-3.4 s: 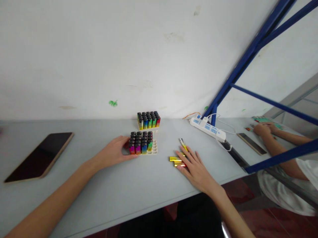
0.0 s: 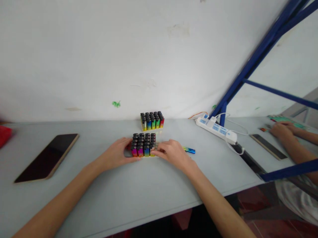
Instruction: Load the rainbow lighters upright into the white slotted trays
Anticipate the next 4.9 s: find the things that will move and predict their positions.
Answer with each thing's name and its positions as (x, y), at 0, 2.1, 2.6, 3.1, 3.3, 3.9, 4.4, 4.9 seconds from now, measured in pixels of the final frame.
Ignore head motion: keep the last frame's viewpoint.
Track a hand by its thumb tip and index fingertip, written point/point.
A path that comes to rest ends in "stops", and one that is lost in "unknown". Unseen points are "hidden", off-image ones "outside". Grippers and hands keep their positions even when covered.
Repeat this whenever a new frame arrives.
blue and yellow lighter: (189, 150) (172, 133) (160, 138) stops
gold lighter with silver top: (178, 158) (178, 158) (178, 158) (178, 158) (178, 158) (174, 138) (170, 130) (179, 133)
right hand: (150, 152)/(159, 156) (165, 129)/(168, 138) (157, 136)/(164, 142) (161, 141)/(162, 139) (178, 144)/(177, 141) (182, 134)/(183, 133) (166, 132)/(169, 138) (169, 136)/(176, 141)

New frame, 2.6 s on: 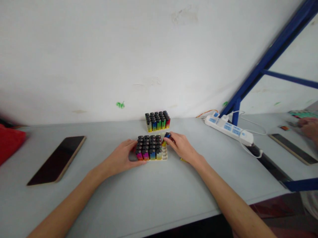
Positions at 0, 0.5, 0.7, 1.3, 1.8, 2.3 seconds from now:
gold lighter with silver top: hidden hidden (187, 154) (186, 138) (179, 134) (181, 137)
right hand: (163, 138)/(170, 144) (167, 142)/(168, 141) (185, 146)/(184, 143) (189, 135)/(191, 134) (172, 133)/(176, 140) (176, 137)/(183, 143)

